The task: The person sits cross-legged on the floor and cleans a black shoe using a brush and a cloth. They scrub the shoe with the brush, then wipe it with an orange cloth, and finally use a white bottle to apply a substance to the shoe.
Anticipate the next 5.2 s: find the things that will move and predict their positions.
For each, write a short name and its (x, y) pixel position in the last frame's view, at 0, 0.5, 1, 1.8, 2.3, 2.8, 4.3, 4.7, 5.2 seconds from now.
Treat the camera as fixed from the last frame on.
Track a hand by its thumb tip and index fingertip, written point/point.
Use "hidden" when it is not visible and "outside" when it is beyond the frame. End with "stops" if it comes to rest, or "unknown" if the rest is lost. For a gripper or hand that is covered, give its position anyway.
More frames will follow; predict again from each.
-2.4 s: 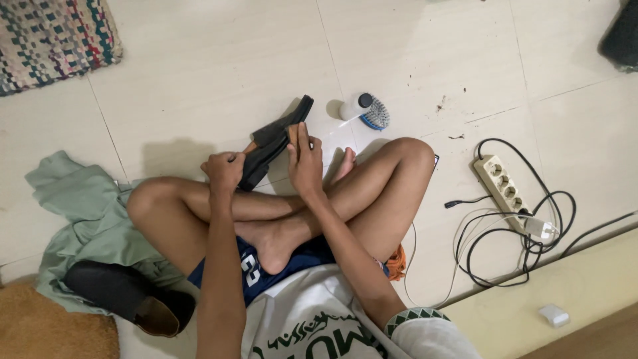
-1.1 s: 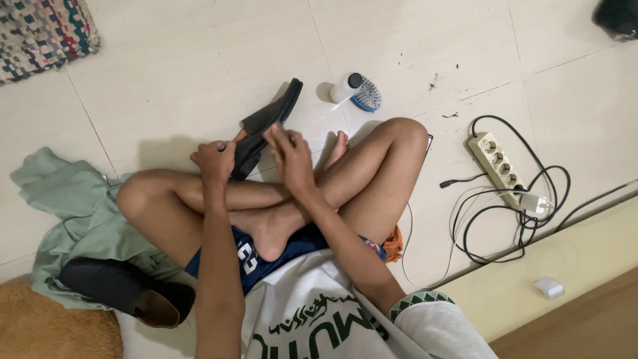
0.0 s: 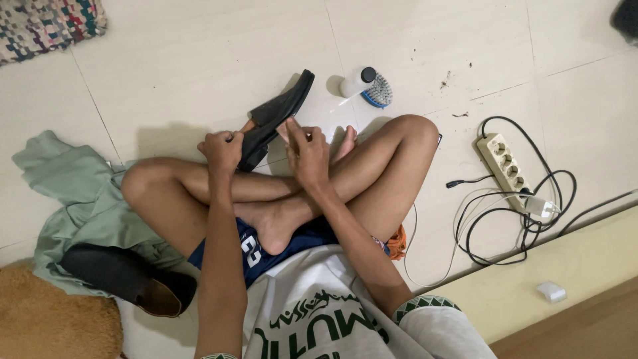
wooden shoe brush: (286, 133) (264, 159) (271, 149) (250, 173) (294, 121) (267, 148) (252, 168) (261, 157) (250, 169)
right hand: (290, 146)/(289, 122) (263, 172)/(265, 146) (271, 163)/(274, 137) (250, 189)/(249, 169) (295, 133)/(298, 107) (267, 162)/(268, 136) (257, 180)/(249, 160) (261, 171)/(259, 147) (256, 185)/(250, 165)

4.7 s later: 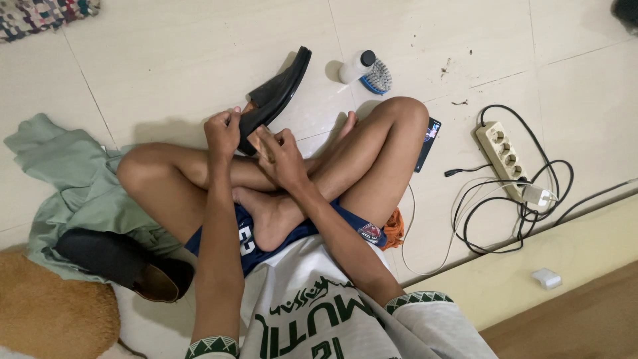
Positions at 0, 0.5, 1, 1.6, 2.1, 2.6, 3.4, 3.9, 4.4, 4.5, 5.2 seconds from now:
wooden shoe brush: (259, 141) (248, 153) (262, 136) (249, 154) (262, 136) (250, 153) (252, 148) (254, 144) (254, 145) (251, 150) (260, 138)
right hand: (259, 155)/(258, 130) (254, 170)/(248, 149) (264, 150)/(260, 126) (253, 167)/(247, 149) (265, 151)/(262, 127) (254, 167)/(245, 148) (256, 162)/(250, 140) (256, 160)/(253, 135) (256, 163)/(252, 138) (253, 165)/(248, 144) (262, 153)/(261, 127)

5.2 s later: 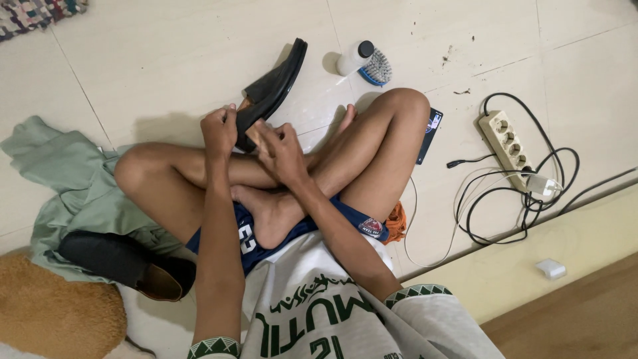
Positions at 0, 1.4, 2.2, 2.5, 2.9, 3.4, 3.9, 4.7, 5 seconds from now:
wooden shoe brush: (257, 135) (258, 134) (251, 141) (259, 133) (248, 154) (259, 131) (252, 142) (308, 95) (279, 120)
right hand: (260, 150)/(257, 124) (260, 150)/(257, 124) (254, 158)/(248, 135) (260, 150)/(257, 124) (254, 169)/(246, 151) (261, 142)/(259, 124) (253, 158)/(248, 134) (303, 108)/(311, 79) (280, 131)/(276, 105)

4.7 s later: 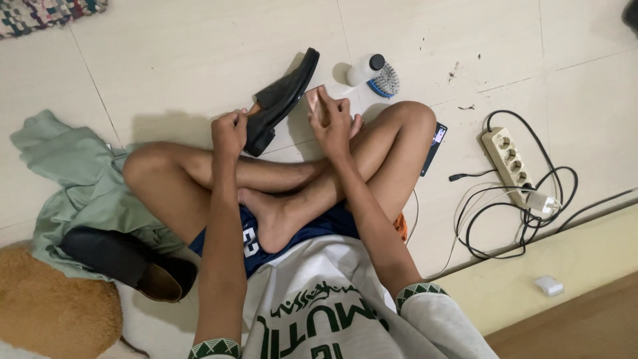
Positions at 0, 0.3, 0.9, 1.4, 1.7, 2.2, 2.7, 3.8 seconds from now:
wooden shoe brush: (317, 103) (288, 126) (313, 86) (301, 97) (314, 65) (317, 54) (306, 73) (298, 101)
right hand: (312, 115)/(321, 88) (288, 136)/(286, 112) (314, 99)/(312, 73) (303, 109)/(302, 84) (315, 78)/(313, 50) (320, 64)/(319, 37) (308, 86)/(306, 58) (299, 112)/(299, 87)

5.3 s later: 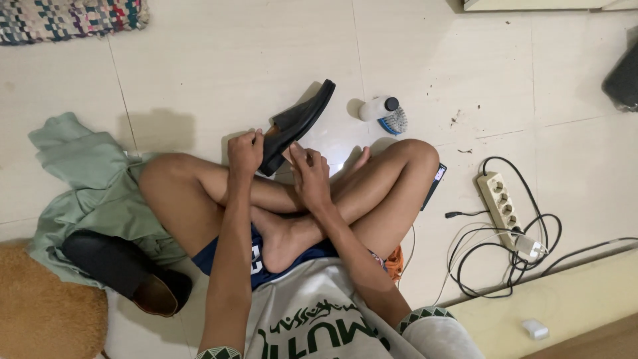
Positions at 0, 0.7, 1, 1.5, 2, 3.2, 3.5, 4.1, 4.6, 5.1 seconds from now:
black leather shoe: (293, 125) (292, 125) (292, 125) (292, 125) (292, 125) (292, 125) (292, 125) (295, 125) (284, 122) (283, 113)
left hand: (257, 127)/(256, 148) (229, 138)/(237, 151) (217, 187)/(247, 205) unknown
right hand: (293, 166)/(293, 146) (298, 158)/(299, 138) (294, 159)/(297, 138) (293, 159)/(297, 138) (293, 160)/(297, 140) (293, 157)/(298, 135) (292, 159)/(299, 136) (293, 165)/(302, 142) (278, 172)/(293, 151) (287, 172)/(302, 156)

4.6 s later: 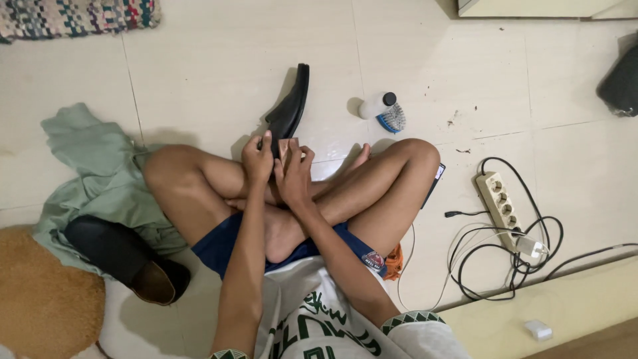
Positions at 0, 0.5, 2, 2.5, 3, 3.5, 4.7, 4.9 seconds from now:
black leather shoe: (285, 116) (284, 108) (276, 104) (277, 105) (279, 115) stops
wooden shoe brush: (287, 151) (297, 155) (296, 88) (295, 98) (302, 133) (293, 83) (285, 64) (286, 63)
left hand: (267, 134)/(267, 145) (274, 134)/(275, 147) (271, 134)/(278, 149) (272, 135)/(275, 143) (276, 137)/(277, 140) (279, 143)/(278, 143) (277, 138)/(281, 150) (275, 137)/(280, 150)
right hand: (277, 162)/(293, 141) (286, 164)/(301, 148) (287, 94)/(301, 78) (288, 107)/(300, 90) (295, 137)/(306, 123) (288, 92)/(296, 73) (280, 74)/(285, 56) (281, 73)/(288, 55)

